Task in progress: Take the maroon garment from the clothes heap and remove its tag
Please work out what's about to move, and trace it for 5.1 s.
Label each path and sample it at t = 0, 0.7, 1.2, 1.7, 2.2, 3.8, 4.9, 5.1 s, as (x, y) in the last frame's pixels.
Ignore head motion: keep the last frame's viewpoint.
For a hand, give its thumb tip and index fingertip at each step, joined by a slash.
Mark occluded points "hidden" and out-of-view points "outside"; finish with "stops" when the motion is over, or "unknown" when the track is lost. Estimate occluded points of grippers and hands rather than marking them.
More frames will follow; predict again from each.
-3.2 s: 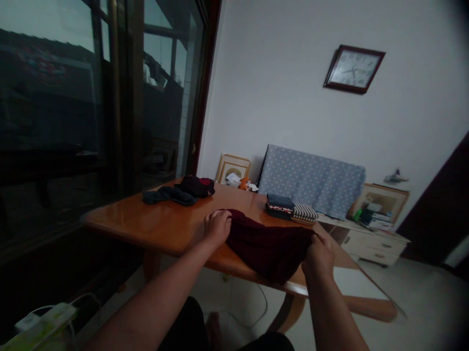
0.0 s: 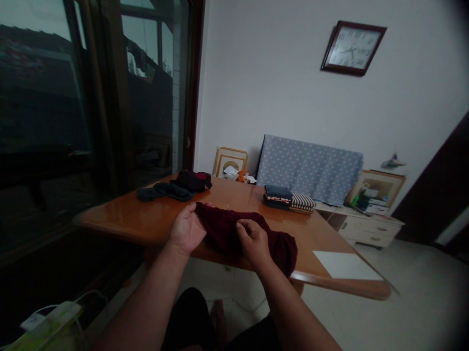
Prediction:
maroon garment: (238, 234) (234, 235) (240, 250) (246, 251) (250, 250) (252, 242) (241, 249) (241, 249)
left hand: (198, 205)/(202, 204) (199, 214)/(199, 215) (223, 239)/(224, 238) (231, 245)/(233, 242) (236, 261)/(237, 253) (253, 255)/(246, 257) (219, 224)/(218, 226) (225, 226)/(226, 228)
right hand: (240, 226)/(238, 224) (255, 214)/(254, 210) (267, 243)/(267, 257) (278, 249)/(278, 254) (271, 251)/(273, 253) (269, 229)/(259, 232) (269, 234)/(268, 241) (260, 240)/(259, 241)

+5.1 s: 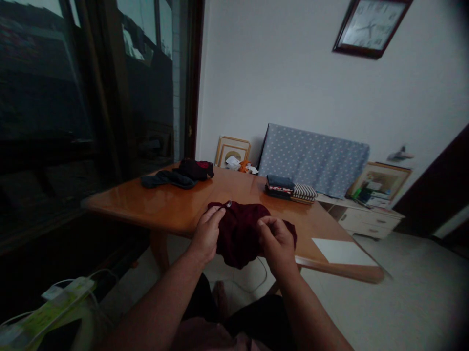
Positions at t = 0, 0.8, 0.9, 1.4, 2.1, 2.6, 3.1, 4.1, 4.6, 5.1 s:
maroon garment: (242, 232) (248, 232) (251, 233) (261, 233) (249, 242) (250, 243) (253, 243) (253, 247) (249, 245) (250, 242)
left hand: (227, 210)/(227, 212) (229, 215)/(230, 217) (232, 216)/(233, 218) (241, 221)/(241, 222) (242, 252)/(242, 252) (242, 246)/(240, 249) (248, 256)/(247, 253) (251, 245)/(250, 242) (247, 234)/(239, 243) (247, 246)/(244, 242)
right hand: (261, 223)/(260, 225) (240, 245)/(237, 243) (241, 246)/(238, 243) (233, 250)/(237, 248) (258, 255)/(254, 253) (261, 263)/(256, 256) (265, 255)/(263, 248) (276, 239)/(275, 251) (258, 252)/(259, 252) (258, 249)/(256, 248)

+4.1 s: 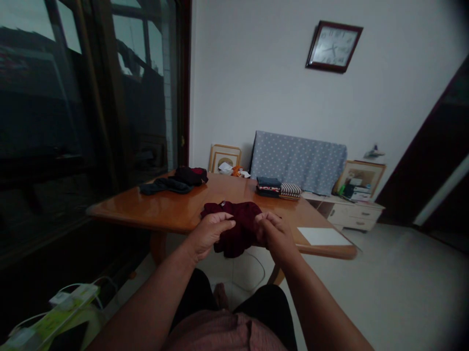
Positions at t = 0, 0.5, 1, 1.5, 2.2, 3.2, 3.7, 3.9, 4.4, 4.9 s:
left hand: (240, 224)/(240, 224) (237, 217)/(232, 225) (238, 226)/(235, 225) (239, 223)/(234, 227) (239, 230)/(237, 227) (233, 227)/(232, 225) (242, 248)/(239, 254) (237, 234)/(236, 236) (220, 217)/(215, 215) (211, 200)/(209, 200)
right hand: (258, 217)/(259, 228) (245, 228)/(247, 230) (246, 228)/(245, 228) (248, 229)/(246, 229) (248, 228)/(247, 227) (256, 222)/(255, 236) (264, 224)/(259, 221) (269, 223)/(270, 212) (254, 225)/(257, 222) unknown

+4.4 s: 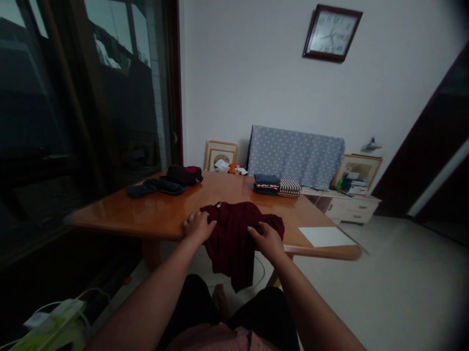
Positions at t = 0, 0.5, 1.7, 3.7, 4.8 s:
maroon garment: (234, 237) (232, 235) (237, 238) (222, 222) (232, 218)
left hand: (215, 221)/(210, 218) (204, 203)/(202, 203) (226, 227)/(224, 227) (191, 190)/(187, 187) (239, 198)/(239, 200)

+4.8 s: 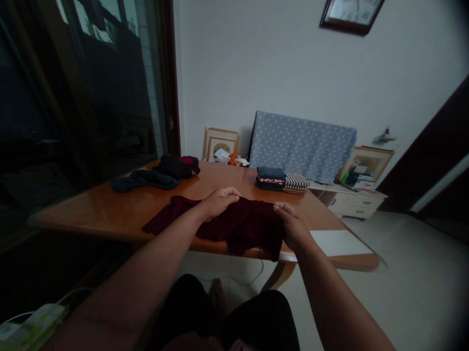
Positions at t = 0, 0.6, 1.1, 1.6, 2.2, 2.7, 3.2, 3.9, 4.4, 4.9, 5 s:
maroon garment: (231, 224) (231, 224) (222, 227) (224, 228) (215, 224) (241, 230) (232, 234) (200, 223) (208, 257) (231, 263) (232, 261)
left hand: (239, 200)/(240, 201) (234, 193)/(233, 194) (178, 199)/(171, 203) (200, 198)/(201, 200) (243, 268)/(243, 265) (222, 221)/(221, 228) (233, 214)/(232, 215) (171, 169)/(182, 161) (186, 177)/(195, 178) (230, 231)/(225, 217) (231, 232)/(229, 215)
right hand: (275, 208)/(274, 209) (274, 209)/(275, 213) (271, 214)/(270, 214) (247, 225)/(248, 225) (231, 224)/(233, 223) (282, 217)/(281, 222) (248, 226)/(255, 210) (264, 216)/(261, 220) (234, 215)/(226, 208) (257, 195)/(249, 192) (260, 194)/(253, 191)

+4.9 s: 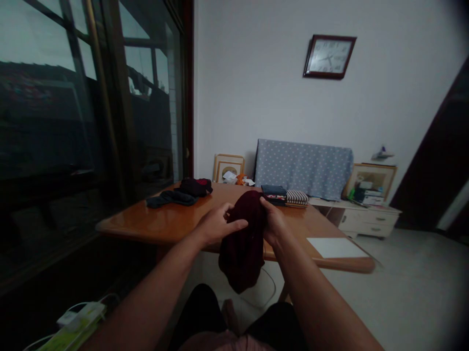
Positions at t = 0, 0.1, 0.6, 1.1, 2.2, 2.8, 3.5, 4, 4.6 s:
maroon garment: (243, 244) (244, 243) (237, 235) (228, 247) (228, 259) (227, 254) (239, 262) (227, 252) (243, 254)
left hand: (242, 221)/(238, 215) (242, 223)/(241, 214) (209, 173)/(219, 179) (226, 173)/(241, 184) (241, 188)/(240, 190) (235, 184)/(232, 183) (254, 214)/(256, 212) (231, 192)/(237, 194) (227, 192)/(233, 195)
right hand: (258, 200)/(253, 199) (260, 199)/(255, 197) (274, 209)/(268, 207) (258, 213)/(257, 204) (255, 216)/(252, 206) (247, 229)/(247, 231) (261, 195)/(256, 198) (247, 226)/(249, 229) (273, 202)/(270, 203)

